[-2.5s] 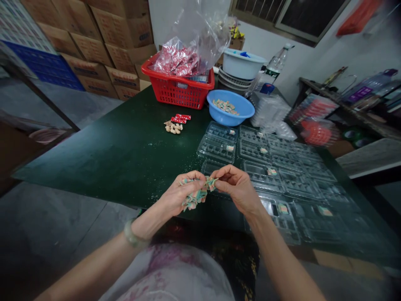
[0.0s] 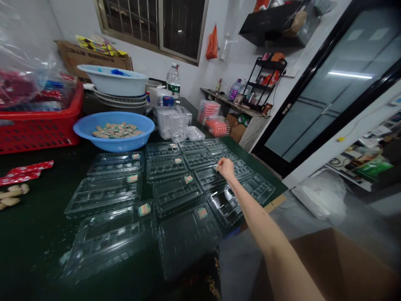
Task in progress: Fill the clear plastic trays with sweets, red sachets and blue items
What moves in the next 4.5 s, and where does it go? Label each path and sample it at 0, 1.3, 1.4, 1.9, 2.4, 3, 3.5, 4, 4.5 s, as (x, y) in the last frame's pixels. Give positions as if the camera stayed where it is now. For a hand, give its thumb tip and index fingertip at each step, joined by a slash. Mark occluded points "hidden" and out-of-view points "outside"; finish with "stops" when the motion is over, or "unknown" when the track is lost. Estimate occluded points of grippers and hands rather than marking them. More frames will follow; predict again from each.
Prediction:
small stack of green-and-white sweets: (216, 167) (222, 175) stops
right hand: (219, 168)/(218, 165) (227, 175)/(225, 169) (217, 172)/(216, 165) outside outside outside outside unknown

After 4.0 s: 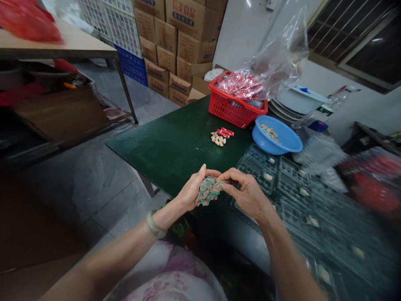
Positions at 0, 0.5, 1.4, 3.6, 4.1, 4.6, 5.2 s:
handful of green-and-white sweet packets: (208, 191) (210, 194) (218, 199) hidden hidden (234, 187) (230, 199)
small stack of green-and-white sweets: hidden hidden hidden (339, 203) (343, 206) (345, 213) (345, 213)
left hand: (205, 165)/(220, 175) (210, 167)/(224, 177) (223, 175)/(231, 189) unknown
right hand: (223, 184)/(218, 185) (219, 181)/(212, 180) (229, 190)/(220, 184) (343, 204)/(346, 206) (361, 214)/(350, 206) (363, 215)/(360, 208) (241, 249)/(243, 231)

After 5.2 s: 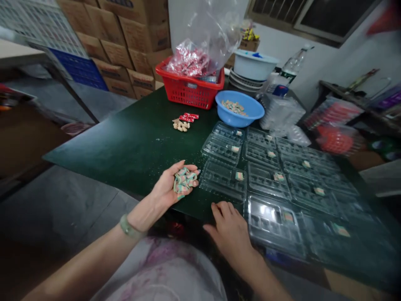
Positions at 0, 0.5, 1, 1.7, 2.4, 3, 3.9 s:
handful of green-and-white sweet packets: (185, 181) (186, 186) (185, 193) (187, 191) (190, 198) (191, 194) (192, 199)
left hand: (186, 163)/(194, 167) (186, 161)/(198, 172) (187, 163)/(194, 186) (188, 162)/(199, 182) (193, 163)/(200, 190) (192, 162)/(204, 187) (197, 163)/(204, 190)
right hand: (209, 222)/(208, 206) (215, 207)/(213, 210) (193, 185)/(185, 185) (197, 187)/(193, 188) (196, 190)/(185, 189) (202, 189)/(199, 188) (203, 191)/(198, 191)

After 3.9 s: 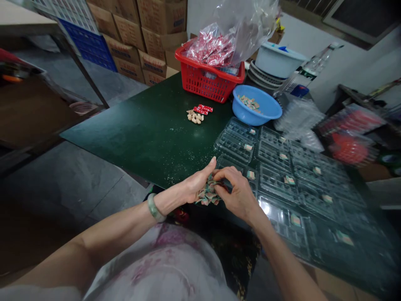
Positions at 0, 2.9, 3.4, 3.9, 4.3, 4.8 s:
handful of green-and-white sweet packets: (208, 192) hidden hidden (219, 163) (217, 158) (203, 158)

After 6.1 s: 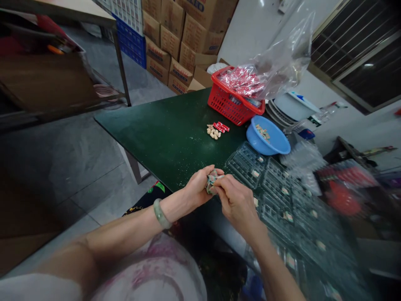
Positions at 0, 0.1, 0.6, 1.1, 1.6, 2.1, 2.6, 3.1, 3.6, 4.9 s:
handful of green-and-white sweet packets: (212, 181) (213, 185) (213, 189) (214, 190) (218, 201) (219, 203) (222, 198) (223, 202) (224, 200) (231, 213)
left hand: (215, 167)/(221, 172) (217, 169)/(219, 175) (220, 172)/(219, 179) (219, 171)/(224, 179) (225, 171)/(230, 194) (226, 170)/(229, 192) (225, 169)/(234, 190) (228, 171)/(238, 190) (230, 172)/(233, 193) (245, 190)/(245, 207)
right hand: (219, 187)/(213, 191) (219, 187)/(214, 191) (220, 188)/(213, 183) (222, 189)/(217, 188) (225, 192)/(224, 197) (225, 195)/(223, 195) (237, 188)/(237, 188) (234, 193)/(234, 194) (233, 193)/(227, 184) (253, 191)/(253, 190)

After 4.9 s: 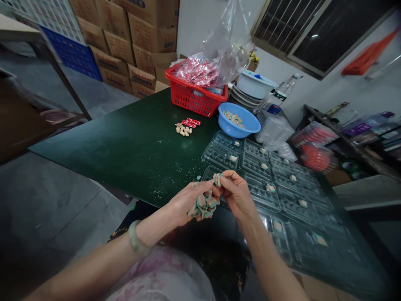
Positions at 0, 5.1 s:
handful of green-and-white sweet packets: (204, 207) (210, 170)
left hand: (213, 180)/(218, 196) (214, 156)/(217, 159)
right hand: (221, 178)/(224, 177) (304, 158)/(299, 153)

